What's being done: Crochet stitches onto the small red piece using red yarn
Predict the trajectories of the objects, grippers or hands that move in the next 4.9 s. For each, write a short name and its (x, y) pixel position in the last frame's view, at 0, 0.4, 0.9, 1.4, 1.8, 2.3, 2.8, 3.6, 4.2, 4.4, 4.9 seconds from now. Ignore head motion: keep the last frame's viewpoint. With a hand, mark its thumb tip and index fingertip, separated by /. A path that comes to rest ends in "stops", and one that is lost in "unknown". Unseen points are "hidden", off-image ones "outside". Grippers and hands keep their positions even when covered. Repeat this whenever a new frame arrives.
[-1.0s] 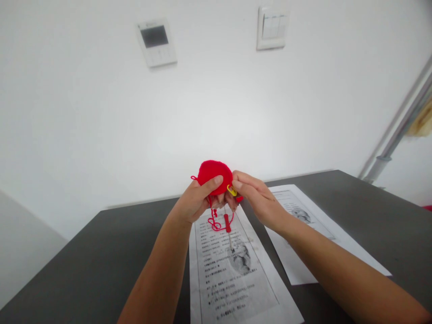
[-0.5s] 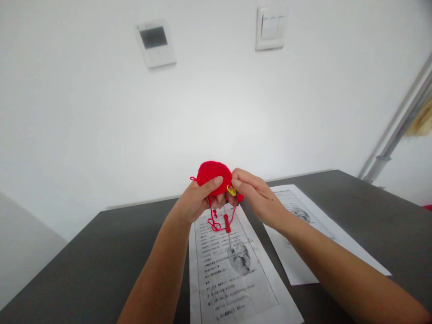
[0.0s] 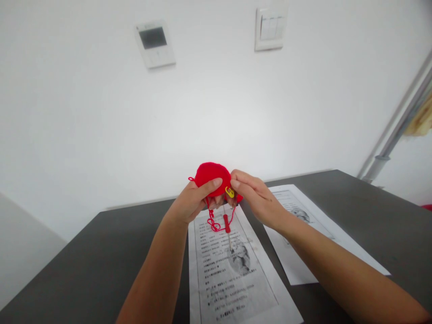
left hand: (224, 179)/(214, 199) (226, 179)/(214, 201) (227, 180)/(214, 202) (228, 181)/(215, 203) (229, 183)/(215, 201) (229, 184)/(213, 206) (227, 186)/(213, 205) (227, 189)/(208, 210) stops

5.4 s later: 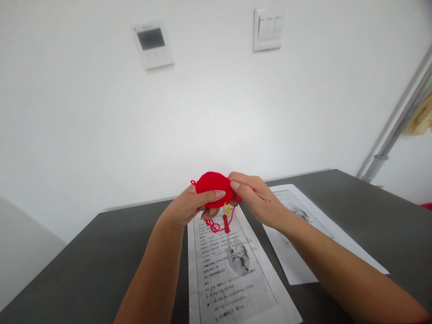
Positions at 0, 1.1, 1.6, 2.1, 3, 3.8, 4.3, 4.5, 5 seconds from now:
left hand: (227, 193)/(207, 210) (227, 197)/(211, 212) (228, 198)/(214, 212) (229, 200)/(214, 211) (227, 191)/(223, 195) (228, 192)/(222, 197) (228, 194)/(218, 201) (227, 193)/(219, 202) (227, 195)/(214, 203)

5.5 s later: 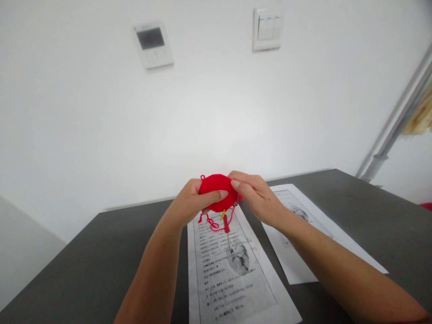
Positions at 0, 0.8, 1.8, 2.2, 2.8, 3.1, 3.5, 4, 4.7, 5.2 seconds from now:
left hand: (226, 195)/(214, 204) (228, 196)/(217, 204) (228, 199)/(217, 207) (229, 199)/(216, 209) (231, 198)/(224, 202) (229, 192)/(226, 195) (227, 192)/(224, 195) (227, 192)/(223, 198) stops

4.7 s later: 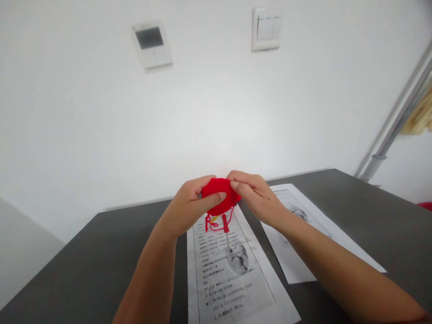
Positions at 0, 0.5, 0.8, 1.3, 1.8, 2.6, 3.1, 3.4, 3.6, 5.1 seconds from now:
small red crocheted piece with yellow stitch marker: (220, 194) (220, 197) (221, 198) (221, 200) (222, 201) (223, 198) (224, 200) (224, 201) (225, 202) (227, 196)
left hand: (225, 194)/(222, 199) (226, 197)/(224, 200) (226, 196)/(224, 199) (227, 199)/(223, 201) (228, 199)/(223, 203) (229, 196)/(225, 200) (230, 200)/(225, 203) (229, 199)/(226, 203) (230, 201)/(226, 205) (218, 179)/(218, 179)

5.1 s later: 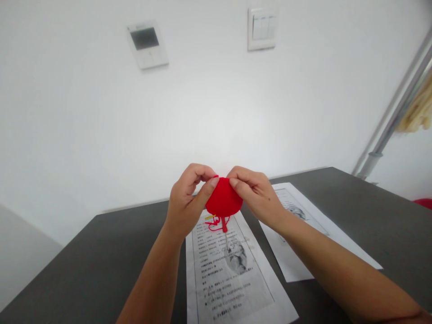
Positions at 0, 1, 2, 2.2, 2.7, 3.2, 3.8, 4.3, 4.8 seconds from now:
small red crocheted piece with yellow stitch marker: (223, 196) (225, 200) (228, 201) stops
left hand: (214, 179)/(214, 179) (217, 181)/(215, 181) (218, 183)/(219, 183) (217, 182)/(219, 182) (219, 183)/(220, 183) (219, 182)/(220, 182) (219, 181)/(220, 182) (218, 177)/(222, 183) (220, 184)/(221, 186)

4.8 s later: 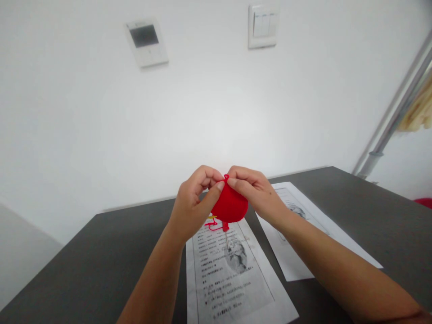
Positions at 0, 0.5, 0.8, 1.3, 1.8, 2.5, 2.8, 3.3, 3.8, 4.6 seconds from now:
small red crocheted piece with yellow stitch marker: (229, 202) (228, 203) (219, 194) (206, 202) (211, 205) (212, 210) (211, 213) stops
red-handled crochet hook: (225, 229) (225, 229) (225, 229) (220, 216) (221, 215) (221, 220) (216, 211) stops
left hand: (221, 183)/(221, 185) (222, 183)/(221, 187) (221, 178)/(216, 183) (207, 196)/(205, 199) (210, 195)/(208, 199) (206, 203)/(207, 204) (206, 205)/(207, 208) (206, 205)/(206, 206) (208, 206)/(212, 207) (209, 203)/(212, 206)
right hand: (228, 181)/(234, 193) (226, 183)/(233, 193) (222, 174)/(227, 188) (217, 218)/(219, 213) (221, 215)/(219, 208) (224, 209)/(219, 208) (220, 209)/(218, 206) stops

